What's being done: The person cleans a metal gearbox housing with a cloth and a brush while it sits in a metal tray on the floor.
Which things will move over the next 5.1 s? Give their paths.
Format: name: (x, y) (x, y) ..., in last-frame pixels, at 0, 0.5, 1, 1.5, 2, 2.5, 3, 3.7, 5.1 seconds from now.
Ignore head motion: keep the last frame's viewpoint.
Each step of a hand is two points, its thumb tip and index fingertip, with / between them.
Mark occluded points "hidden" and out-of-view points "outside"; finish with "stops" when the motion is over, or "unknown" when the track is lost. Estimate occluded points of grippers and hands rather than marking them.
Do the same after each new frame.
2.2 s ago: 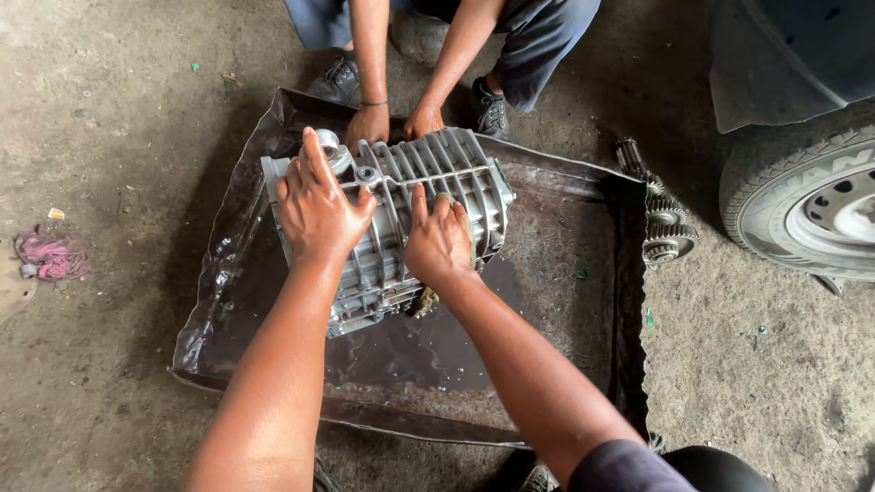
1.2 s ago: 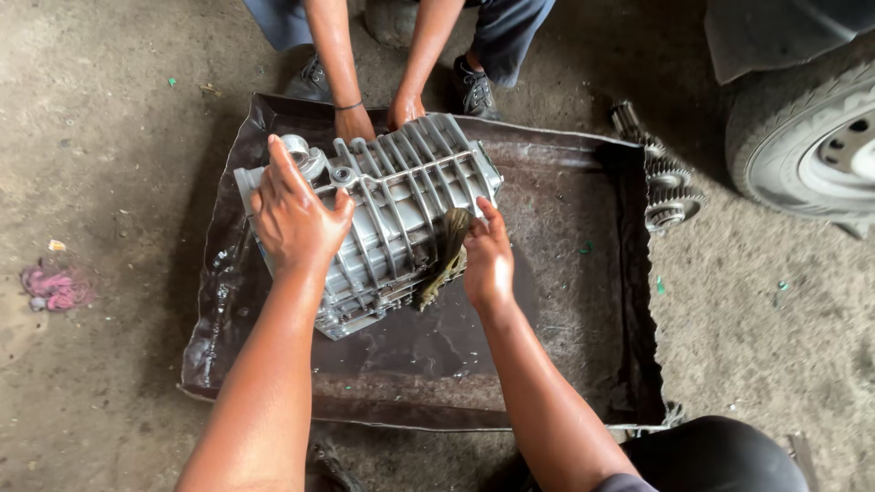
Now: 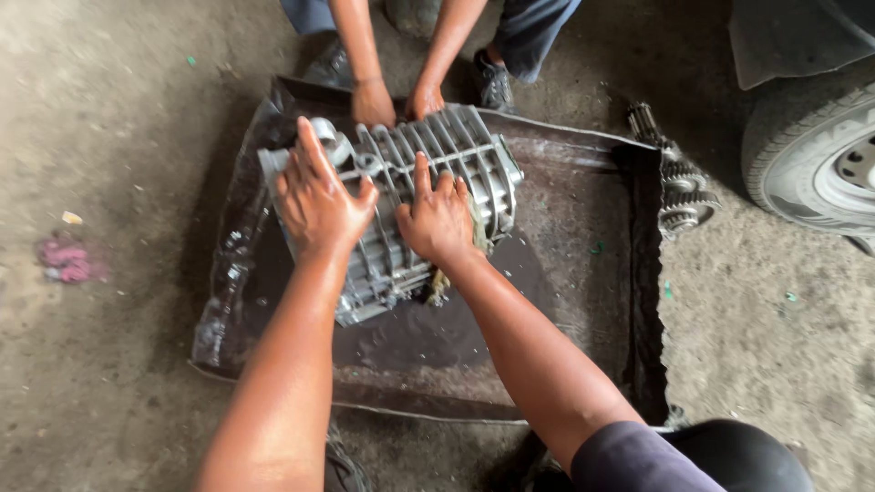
olive-green cleaning rag: (454, 257) (450, 264) (450, 276) (459, 261) (447, 267) (446, 267) (447, 266) (435, 253) (446, 254)
right hand: (404, 208)/(428, 152) (415, 220)/(433, 161) (427, 248)/(438, 184) (412, 223)/(433, 162) (422, 236)/(435, 173) (392, 238)/(426, 166) (398, 242)/(430, 166) (414, 242)/(435, 166) (435, 219)/(400, 179)

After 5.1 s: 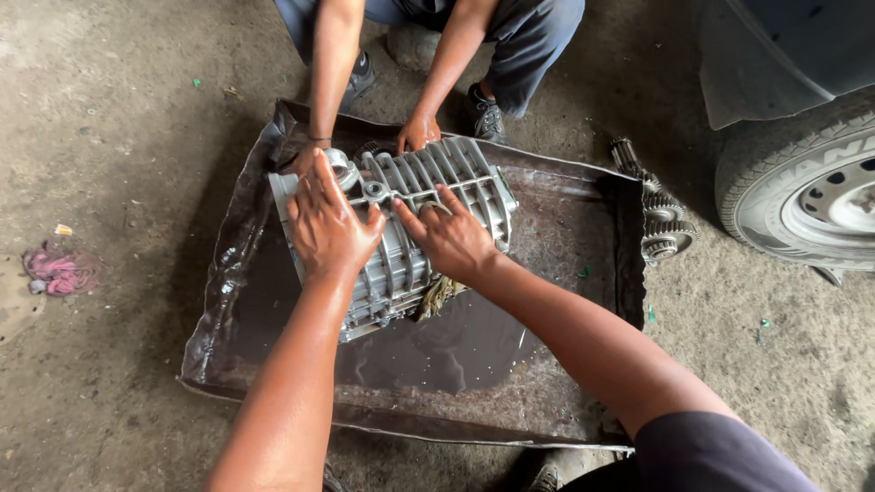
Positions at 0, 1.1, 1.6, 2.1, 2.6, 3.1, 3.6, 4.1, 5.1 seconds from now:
olive-green cleaning rag: (440, 273) (437, 276) (455, 264) (438, 276) (433, 272) (452, 258) (456, 258) (441, 269) (450, 262)
right hand: (431, 240)/(398, 199) (434, 240)/(396, 204) (485, 244)/(491, 203) (420, 258)/(416, 187) (396, 239)/(415, 188) (399, 226)/(418, 175) (401, 245)/(413, 183) (391, 225)/(414, 175) (432, 204)/(433, 179)

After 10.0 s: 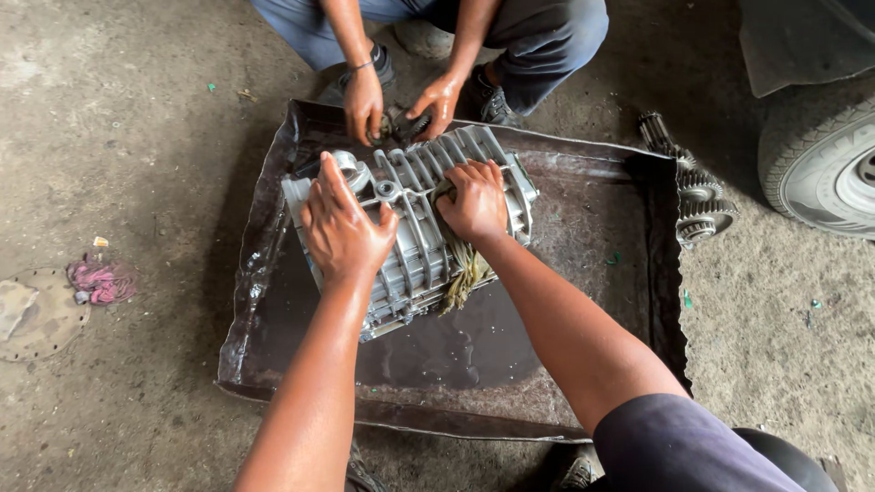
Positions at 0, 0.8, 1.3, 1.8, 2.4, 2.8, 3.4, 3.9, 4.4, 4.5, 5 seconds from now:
olive-green cleaning rag: (463, 260) (465, 258) (473, 260) (479, 286) (487, 302) (491, 304) (502, 324) (493, 315) stops
left hand: (383, 207)/(321, 154) (360, 160)/(322, 154) (390, 165)/(382, 161) (399, 196)/(406, 193) (420, 231)/(427, 222) (431, 237)/(438, 229) (432, 229)/(438, 217) stops
right hand: (444, 199)/(447, 172) (445, 200)/(453, 179) (462, 208)/(467, 182) (482, 246)/(485, 218) (490, 257)/(498, 237) (489, 268)/(506, 245) (515, 304)/(522, 306) (498, 260)/(516, 244) (494, 257)/(517, 241) stops

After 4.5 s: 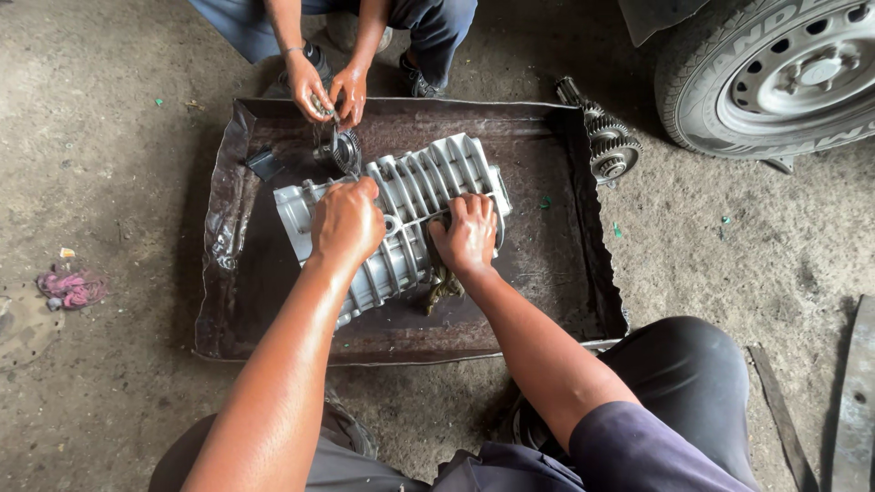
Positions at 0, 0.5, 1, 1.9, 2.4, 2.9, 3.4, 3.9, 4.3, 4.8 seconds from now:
olive-green cleaning rag: (440, 272) (442, 271) (441, 271) (444, 265) (447, 266) (438, 251) (435, 253) (433, 253) (431, 254) (432, 246)
right hand: (437, 224)/(452, 207) (431, 222)/(454, 203) (432, 223)/(454, 205) (443, 212)/(452, 199) (449, 242)/(440, 245) (409, 258)/(419, 230) (423, 271)/(436, 228) (425, 246)/(420, 234) (421, 247)/(421, 232) (437, 266)/(437, 241)

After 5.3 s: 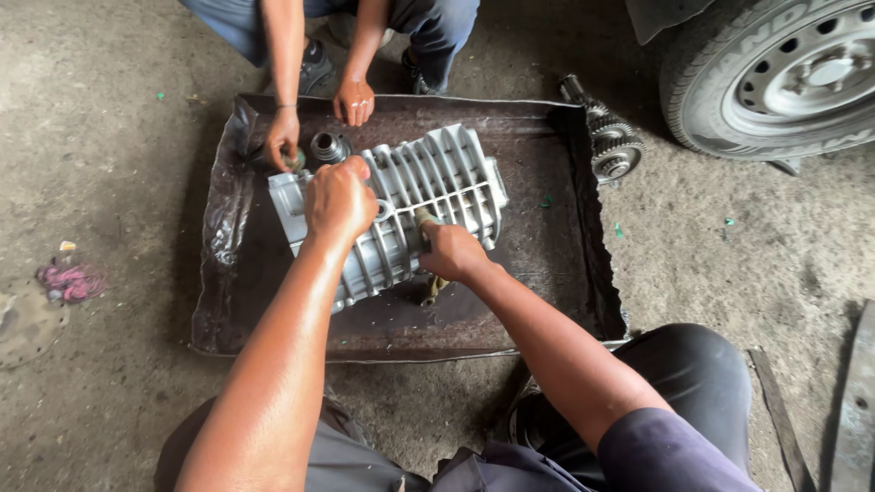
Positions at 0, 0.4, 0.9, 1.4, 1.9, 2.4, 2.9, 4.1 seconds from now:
right hand: (426, 257)/(427, 231) (423, 260)/(423, 225) (428, 260)/(428, 231) (445, 259)/(441, 227) (421, 265)/(420, 217) (434, 269)/(436, 245) (448, 246)/(442, 232) (427, 250)/(436, 228)

